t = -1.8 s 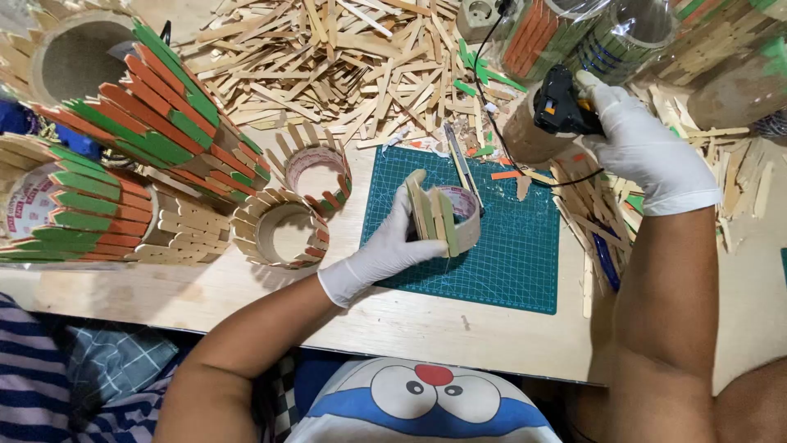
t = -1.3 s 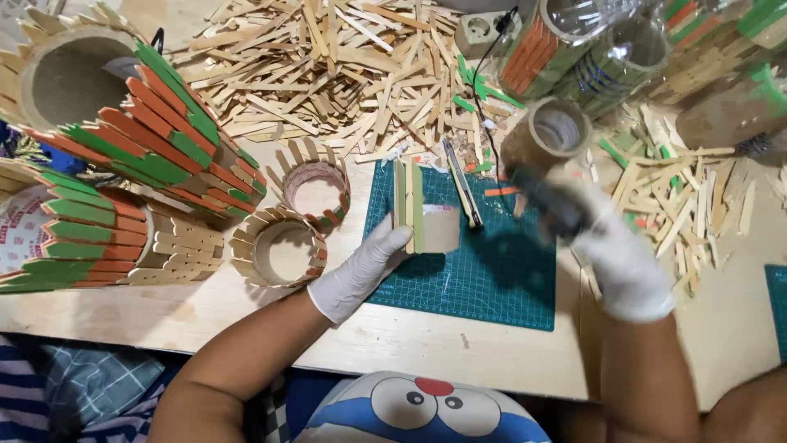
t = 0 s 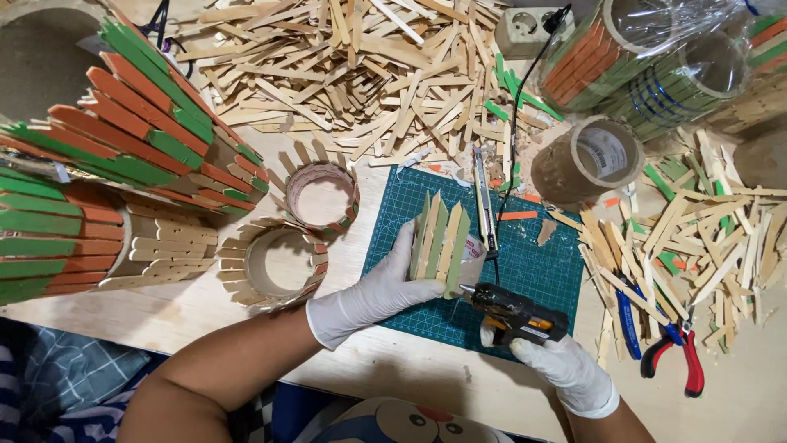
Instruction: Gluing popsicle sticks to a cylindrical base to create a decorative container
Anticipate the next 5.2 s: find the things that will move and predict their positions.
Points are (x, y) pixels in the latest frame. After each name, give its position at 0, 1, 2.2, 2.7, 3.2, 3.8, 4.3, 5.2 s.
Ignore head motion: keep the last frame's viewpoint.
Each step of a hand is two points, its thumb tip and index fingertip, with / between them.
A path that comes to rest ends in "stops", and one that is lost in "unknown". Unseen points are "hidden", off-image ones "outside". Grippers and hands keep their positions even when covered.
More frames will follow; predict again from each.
black hot glue gun: (516, 314) (506, 330) (510, 310) stops
left hand: (442, 291)/(429, 212) (445, 303)/(431, 217) (436, 282)/(423, 210) stops
right hand: (513, 345)/(490, 302) (506, 354)/(471, 308) (504, 338)/(491, 290) (504, 331)/(490, 298) (500, 337)/(489, 303) stops

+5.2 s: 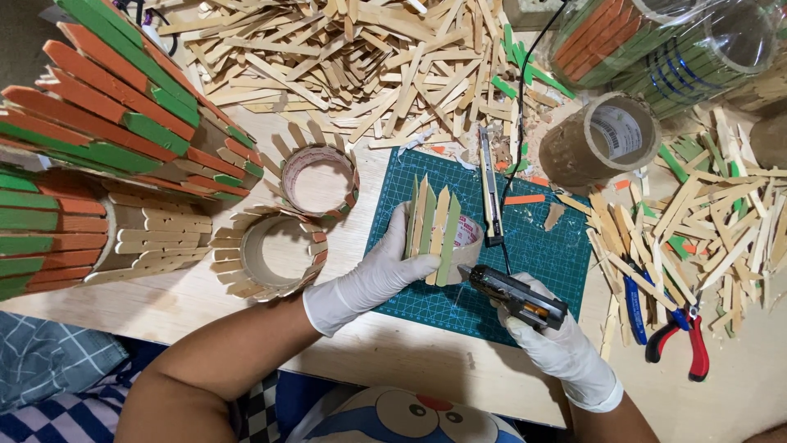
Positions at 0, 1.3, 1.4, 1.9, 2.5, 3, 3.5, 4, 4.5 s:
cardboard ring with green and plain sticks: (441, 236) (443, 236) (442, 236) (442, 236) (442, 231) (447, 232) (461, 238) stops
black hot glue gun: (515, 297) (515, 297) (515, 297) (515, 298) (511, 295) (544, 281) (639, 128) stops
left hand: (440, 265)/(427, 197) (439, 264)/(428, 198) (440, 264)/(428, 198) (440, 264)/(429, 198) (441, 259)/(427, 195) (442, 260)/(427, 195) (478, 263)/(447, 197) (483, 261)/(448, 192) (460, 262)/(448, 192)
right hand: (503, 321)/(493, 296) (500, 320)/(493, 292) (501, 321)/(493, 293) (497, 323)/(494, 293) (496, 317)/(501, 295) (562, 329)/(560, 279) (650, 173)/(675, 118) (669, 160)/(710, 89) (719, 216)/(700, 204)

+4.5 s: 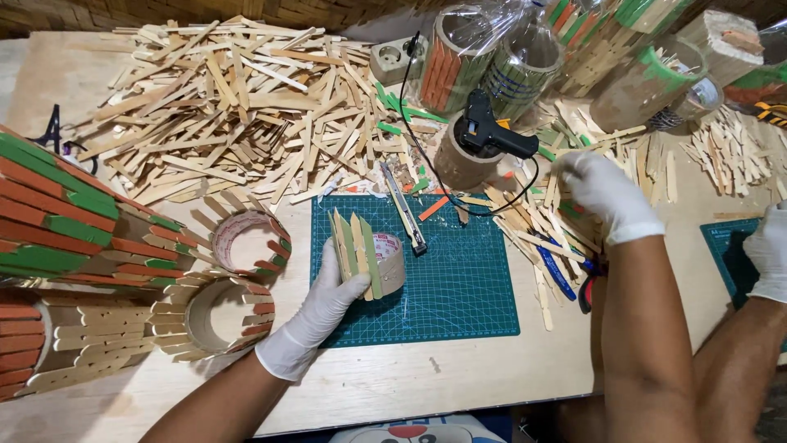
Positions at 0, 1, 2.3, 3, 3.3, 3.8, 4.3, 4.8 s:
right hand: (569, 178)/(554, 173) (524, 216)/(526, 196) (402, 249)/(397, 206) (383, 252)/(375, 212) stops

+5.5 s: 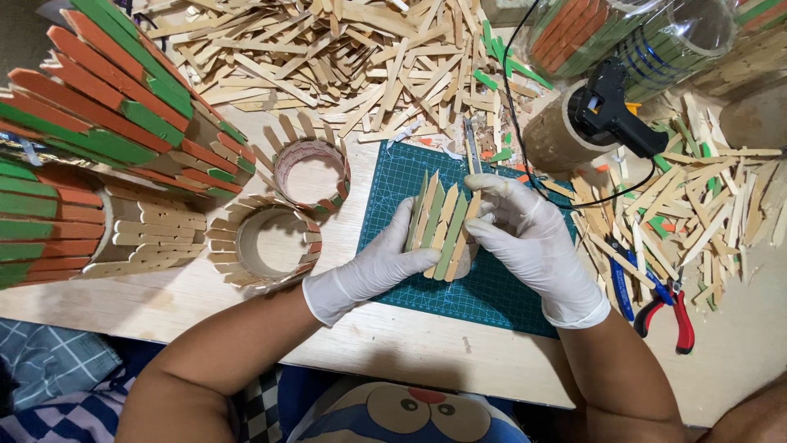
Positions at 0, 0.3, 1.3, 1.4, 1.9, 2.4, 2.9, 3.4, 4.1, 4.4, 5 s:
left hand: (442, 258)/(433, 199) (442, 257)/(434, 200) (440, 250)/(429, 196) (441, 250)/(430, 195) (441, 247)/(428, 192) (439, 246)/(426, 192) (430, 236)/(425, 186) (436, 243)/(422, 183) (441, 261)/(424, 187) (436, 253)/(423, 186) (438, 253)/(425, 187)
right hand: (462, 226)/(467, 178) (463, 229)/(468, 176) (443, 274)/(459, 231) (443, 274)/(460, 231) (445, 272)/(462, 231) (444, 281)/(473, 226) (448, 273)/(467, 229) (449, 270)/(467, 222) (450, 276)/(467, 230) (454, 276)/(468, 232) (445, 281)/(466, 238)

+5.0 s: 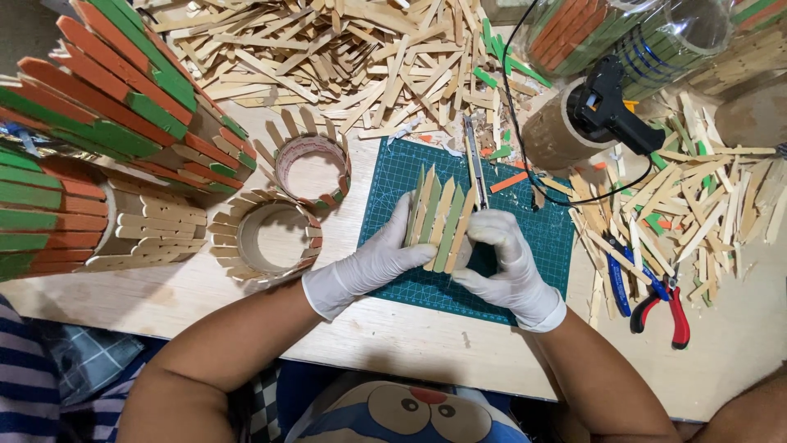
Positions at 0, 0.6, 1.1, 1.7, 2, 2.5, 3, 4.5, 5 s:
black hot glue gun: (611, 107) (611, 107) (611, 107) (615, 105) (630, 101) (666, 132) (543, 250) (518, 264) (523, 266)
right hand: (446, 276)/(467, 234) (455, 276)/(471, 235) (490, 261)/(490, 216) (632, 146)/(634, 82) (648, 140)/(660, 69) (640, 186)/(666, 122) (539, 282)/(536, 198) (510, 289)/(521, 280) (511, 287)/(523, 279)

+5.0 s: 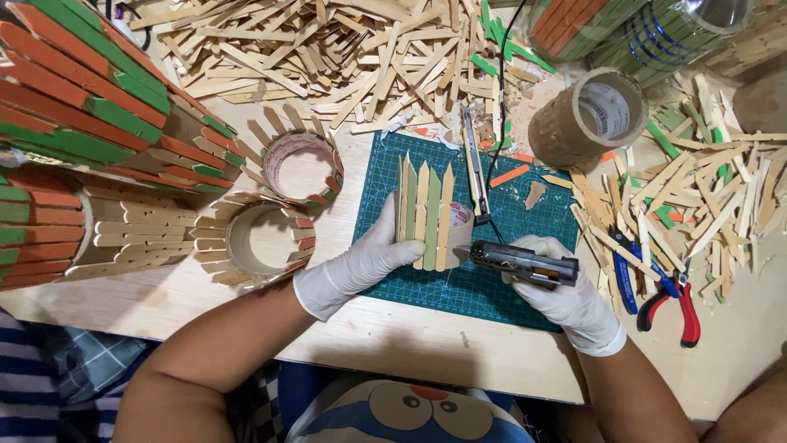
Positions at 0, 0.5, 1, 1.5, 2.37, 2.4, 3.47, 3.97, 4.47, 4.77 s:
black hot glue gun: (521, 263) (539, 276) (546, 248) (522, 247) (524, 245) (524, 245) (522, 248) stops
right hand: (510, 284)/(523, 275) (515, 280)/(535, 267) (546, 277)/(530, 246) (524, 277)/(513, 247) (524, 272)/(515, 244) (522, 272)/(514, 243) (516, 277)/(509, 246) stops

